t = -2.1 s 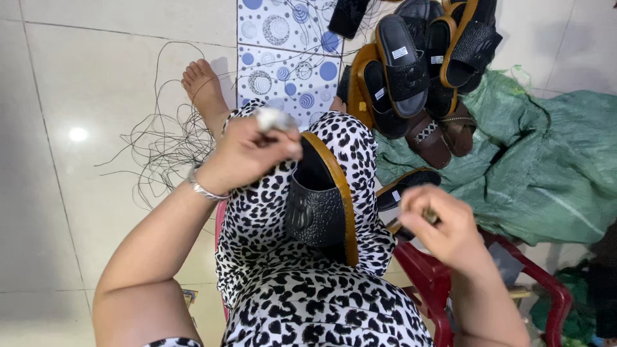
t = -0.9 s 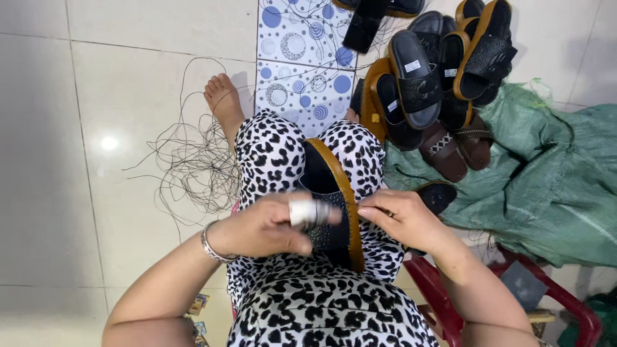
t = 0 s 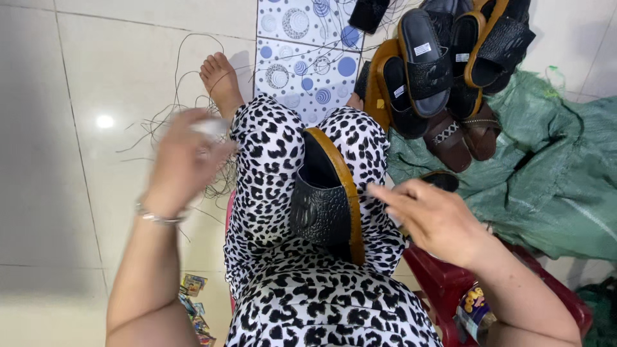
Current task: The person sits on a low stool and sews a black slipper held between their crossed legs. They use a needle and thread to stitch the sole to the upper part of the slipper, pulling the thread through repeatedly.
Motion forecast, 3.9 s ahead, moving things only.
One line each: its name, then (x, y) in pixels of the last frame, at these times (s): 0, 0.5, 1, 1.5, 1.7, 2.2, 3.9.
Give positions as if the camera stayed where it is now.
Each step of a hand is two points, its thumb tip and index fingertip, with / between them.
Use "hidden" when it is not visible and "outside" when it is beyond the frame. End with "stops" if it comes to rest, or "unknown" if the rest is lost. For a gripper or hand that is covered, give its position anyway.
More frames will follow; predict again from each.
sewing awl with hooked needle: (393, 204) (390, 197) (357, 191) (367, 199) (371, 200) (373, 200) hidden
long black thread: (198, 159) (185, 139) (181, 141) (153, 142) (167, 136) (179, 137) (194, 142)
left hand: (235, 144)/(220, 150) (343, 180)/(328, 168) (345, 179)/(338, 158) (323, 209)/(338, 203) (318, 176)/(311, 175) (321, 177)/(318, 183) (264, 167)/(264, 168)
right hand: (392, 205)/(371, 186) (393, 208)/(365, 193) (359, 201)/(358, 185) (364, 209)/(366, 188) (367, 210)/(370, 188) (367, 209)/(372, 189) (531, 142)/(536, 146)

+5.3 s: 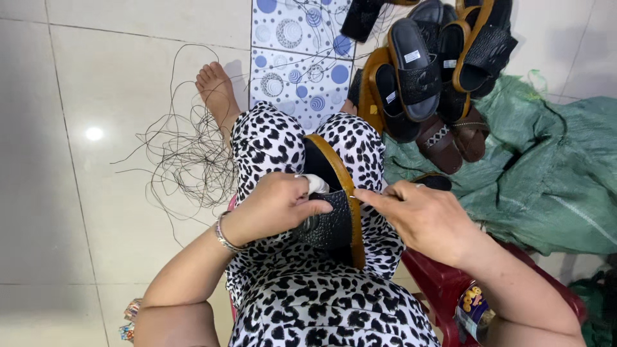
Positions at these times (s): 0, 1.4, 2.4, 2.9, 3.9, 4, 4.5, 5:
sewing awl with hooked needle: (378, 196) (423, 233) hidden hidden (372, 191) (382, 188) (355, 186) (359, 190)
long black thread: (191, 159) (174, 152) (181, 164) (189, 154) (175, 158) (175, 158) (175, 158) (169, 161)
left hand: (327, 210)/(298, 212) (318, 176)/(319, 174) (272, 181)/(276, 179) (323, 180)/(297, 177) (334, 187)/(324, 172) (338, 185)/(328, 168) (333, 180)/(324, 164) (321, 195)/(323, 190)
right hand: (386, 211)/(360, 188) (430, 234)/(414, 221) (574, 139)/(561, 144) (381, 202)/(367, 218) (394, 199)/(359, 183) (408, 200)/(363, 184) (361, 193)/(357, 178) (363, 200)/(356, 178)

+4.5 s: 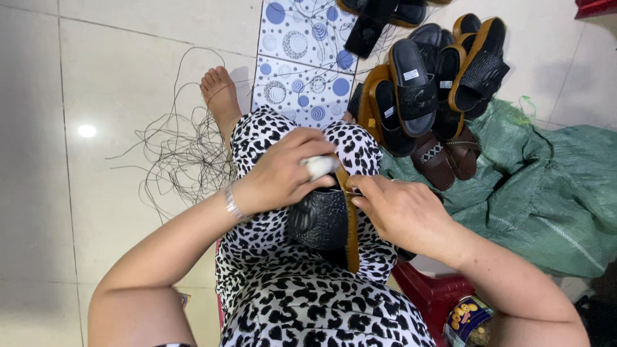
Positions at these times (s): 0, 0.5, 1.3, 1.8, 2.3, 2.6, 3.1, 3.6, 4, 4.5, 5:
black slipper with tan sole: (325, 208) (326, 210) (326, 210) (326, 210) (326, 210) (326, 210) (326, 210) (326, 210) (337, 183) (331, 211) (330, 214)
sewing awl with hooked needle: (354, 192) (357, 196) hidden hidden hidden (374, 206) (386, 192) (398, 175) (387, 191) (370, 217) (388, 235)
long black thread: (183, 157) (178, 155) (187, 156) (203, 156) (197, 152) (193, 130) (186, 146) (187, 165) (186, 186) (186, 186) (195, 175)
left hand: (333, 185)/(325, 170) (322, 198)/(324, 194) (289, 157)/(293, 140) (300, 196)/(290, 193) (270, 227)/(253, 228) (240, 61)/(271, 56) (238, 81)/(253, 79) (136, 173)/(106, 175) (319, 242)/(314, 218) (303, 226)/(297, 212) (284, 194)/(278, 177)
right hand: (359, 199)/(355, 185) (361, 206)/(356, 184) (399, 260)/(395, 262) (389, 227)/(376, 225) unknown

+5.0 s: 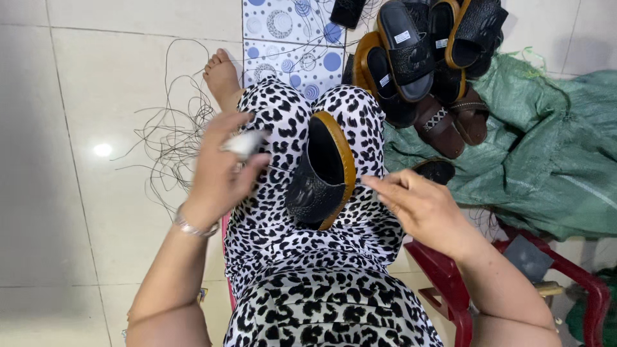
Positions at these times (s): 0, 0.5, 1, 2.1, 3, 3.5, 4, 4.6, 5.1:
black slipper with tan sole: (323, 173) (326, 177) (331, 165) (305, 147) stops
sewing awl with hooked needle: (386, 188) (385, 183) (353, 170) (350, 166) (377, 178) (393, 184) (344, 199) hidden hidden
long black thread: (176, 140) (191, 139) (191, 139) (179, 132) (178, 135) (183, 145) (178, 150) (173, 130) (165, 132)
left hand: (271, 154)/(263, 138) (349, 161)/(335, 138) (337, 184)/(328, 156) (318, 185)/(322, 179) (301, 155)/(294, 125) (309, 157)/(290, 161) (322, 179)/(330, 158) (230, 137)/(258, 125) (237, 131)/(223, 112)
right hand: (385, 196)/(367, 177) (386, 192)/(366, 179) (356, 177)/(353, 161) (347, 172)/(344, 151) (388, 173)/(376, 170) (371, 177)/(364, 181) (326, 188)/(324, 181) (376, 167)/(373, 149) (389, 138)/(382, 167)

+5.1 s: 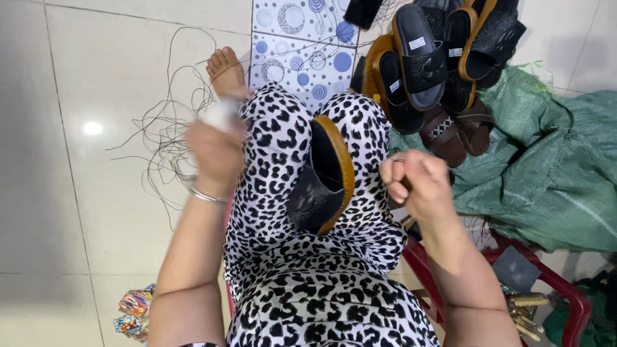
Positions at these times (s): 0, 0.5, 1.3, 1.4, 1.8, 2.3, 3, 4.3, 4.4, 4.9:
black slipper with tan sole: (323, 177) (323, 177) (318, 188) (328, 174) (319, 161) (319, 161) (319, 161) (319, 161) (319, 161) (310, 173)
sewing awl with hooked needle: hidden (386, 187) (360, 179) (358, 175) (362, 179) (419, 189) (356, 206) (449, 162) (441, 157) (388, 181)
long black thread: (174, 140) (188, 143) (184, 143) (187, 147) (182, 150) (186, 148) (186, 147) (179, 141) (190, 139) (180, 139)
left hand: (245, 136)/(231, 114) (134, 137)/(108, 140) (346, 173)/(342, 132) (335, 193)/(325, 157) (331, 199)/(335, 194) (319, 170)/(328, 145) (323, 190)/(321, 164) (293, 179)/(309, 160) (159, 129)/(173, 131) (337, 162)/(346, 137)
right hand: (407, 160)/(395, 186) (386, 193)/(368, 176) (357, 186)/(359, 169) (360, 184)/(362, 165) (359, 182)/(359, 165) (423, 204)/(403, 176) (361, 193)/(357, 187) (421, 168)/(424, 147) (427, 167)/(430, 125) (398, 194)/(363, 171)

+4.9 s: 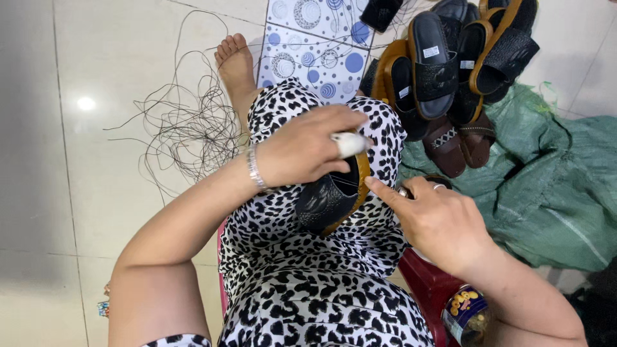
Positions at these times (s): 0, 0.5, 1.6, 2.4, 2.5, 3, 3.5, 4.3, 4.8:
black slipper with tan sole: (334, 187) (349, 182) (336, 181) (333, 184) (333, 185) (333, 178) stops
sewing awl with hooked needle: (397, 192) (365, 179) (501, 175) (369, 176) (355, 176) (358, 176) (360, 179) (356, 177) (361, 172)
long black thread: (191, 133) (199, 135) (197, 133) (207, 128) (207, 128) (214, 138) (217, 135) (209, 131) (212, 120)
left hand: (348, 170)/(361, 145) (350, 195)/(335, 167) (293, 152)/(303, 132) (359, 165)/(346, 146) (355, 171)/(344, 145) (322, 191)/(302, 200) (329, 180)/(334, 173) (312, 207)/(308, 211) (299, 170)/(306, 168)
right hand: (406, 206)/(373, 180) (368, 187)/(368, 173) (483, 186)/(477, 158) (375, 187)/(372, 181) (365, 184)/(369, 179) (366, 183)/(369, 176) (369, 185)/(362, 167) (364, 188)/(364, 169) (370, 182)/(369, 164)

